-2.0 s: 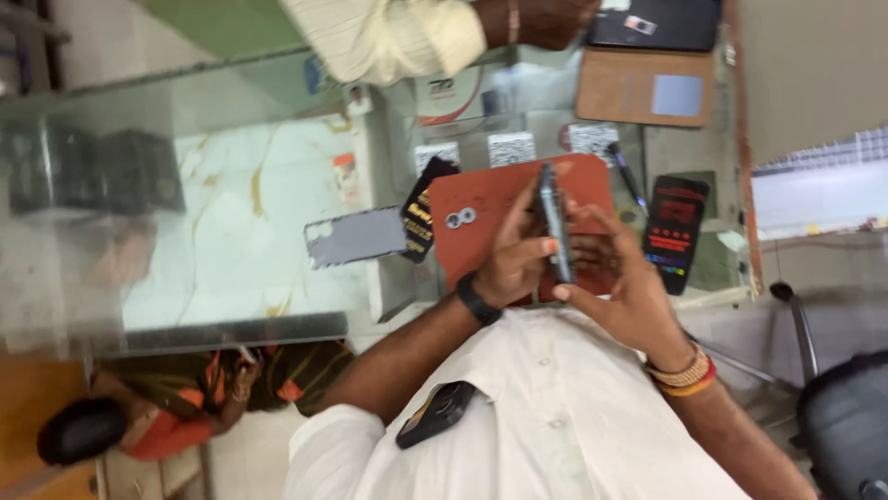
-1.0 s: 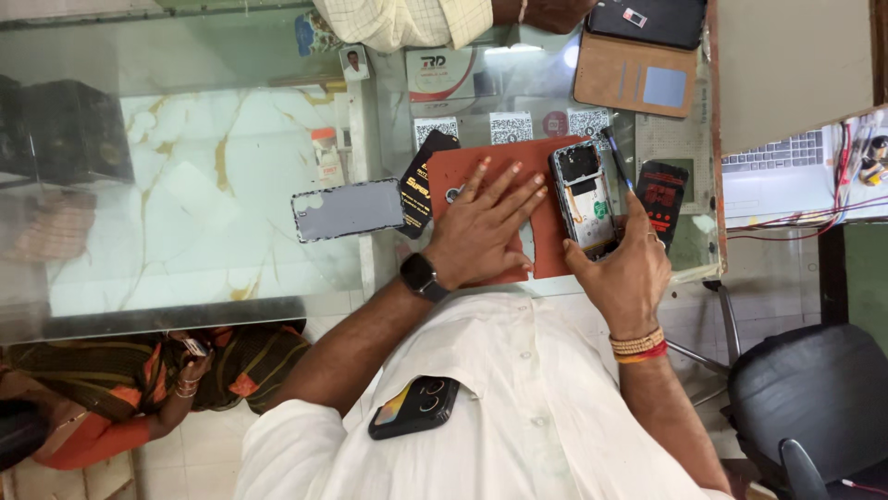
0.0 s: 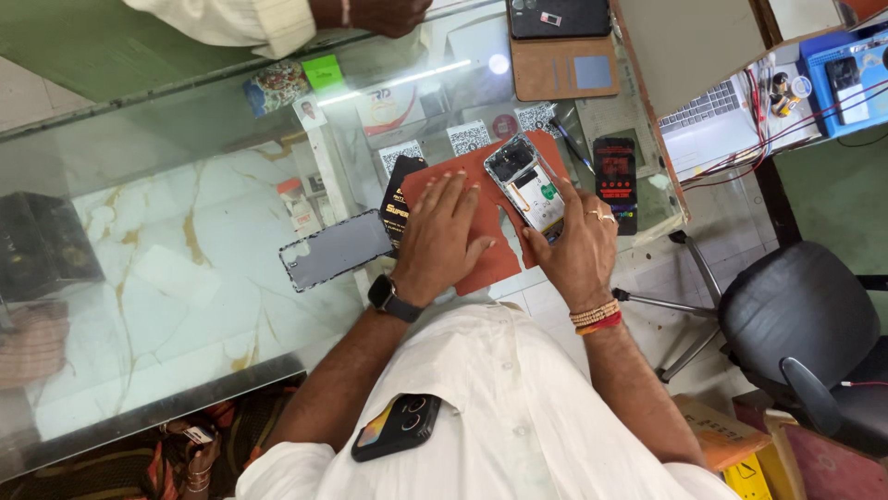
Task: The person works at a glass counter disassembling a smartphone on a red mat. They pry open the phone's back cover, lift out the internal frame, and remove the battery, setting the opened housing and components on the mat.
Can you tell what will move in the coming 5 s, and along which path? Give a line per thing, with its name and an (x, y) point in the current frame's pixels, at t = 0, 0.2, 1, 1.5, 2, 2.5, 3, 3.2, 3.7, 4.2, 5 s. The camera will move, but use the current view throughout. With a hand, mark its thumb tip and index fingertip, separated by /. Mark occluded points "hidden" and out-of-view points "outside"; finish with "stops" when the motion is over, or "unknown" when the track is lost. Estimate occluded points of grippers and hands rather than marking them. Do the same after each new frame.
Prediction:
hollow grey phone frame: (527, 187) (526, 187) (485, 215) (487, 213) stops
black motherboard cover: (511, 160) (511, 159) (512, 159) (510, 159) (508, 161) (510, 161) (509, 159) (531, 131) (555, 132) (560, 123) (560, 123)
left hand: (491, 243)/(473, 182) (500, 223)/(482, 166) (479, 234)/(435, 187) (476, 242)/(432, 197) (517, 234)/(510, 206) (519, 234)/(523, 223) (527, 229)/(526, 218) (527, 229)/(528, 217) (466, 235)/(456, 230) (438, 277)/(418, 272) (444, 279)/(422, 274)
right hand: (525, 233)/(563, 176) (525, 237)/(564, 178) (539, 188)/(529, 170) (532, 177)/(526, 168) (533, 176)/(530, 168) (532, 177)/(525, 169) (526, 163)/(531, 157) (542, 130)/(546, 128) (570, 120)/(578, 109) (540, 172)/(536, 165) (527, 200)/(532, 196)

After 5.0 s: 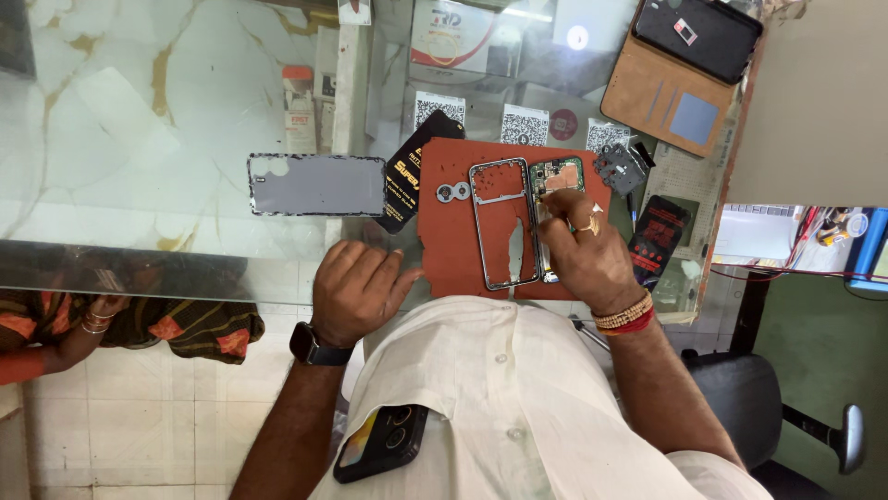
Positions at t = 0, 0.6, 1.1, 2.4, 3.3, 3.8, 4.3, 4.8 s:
left hand: (418, 269)/(396, 254) (418, 269)/(397, 253) (417, 271)/(397, 252) (414, 267)/(393, 247) (413, 266)/(393, 249) (411, 266)/(393, 248) (474, 299)/(481, 283) (489, 300)/(490, 298)
right hand: (545, 227)/(553, 227) (606, 187)/(605, 189) (588, 195)/(588, 176) (571, 196)/(560, 184) (566, 209)/(557, 195) (618, 197)/(639, 191) (538, 272)/(588, 229) (550, 274)/(598, 245)

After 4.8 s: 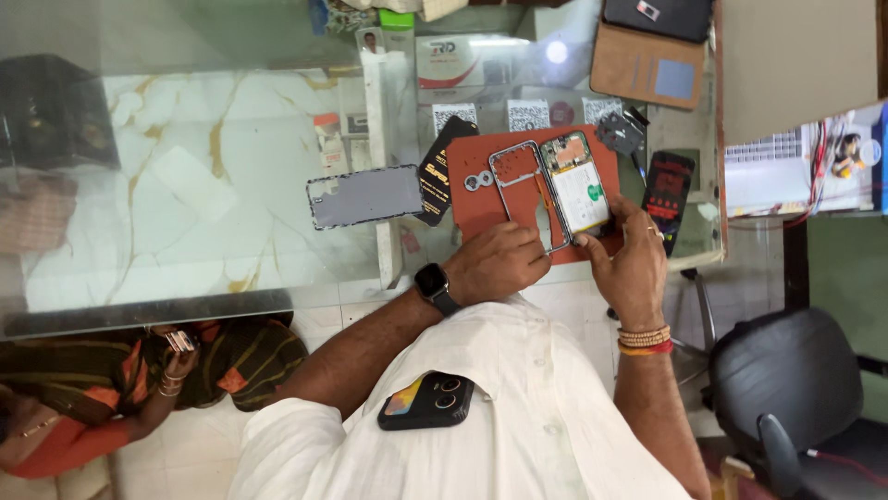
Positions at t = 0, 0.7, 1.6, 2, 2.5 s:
hollow grey phone frame: (529, 199) (525, 197) (551, 191) (532, 194) (512, 203)
left hand: (530, 268)/(531, 266) (481, 218)/(479, 191) (517, 226)/(519, 142) (480, 246)/(484, 167) (476, 252)/(469, 170)
right hand: (579, 238)/(616, 201) (533, 257)/(529, 252) (572, 244)/(577, 247) (556, 242)/(556, 248) (528, 260)/(521, 261)

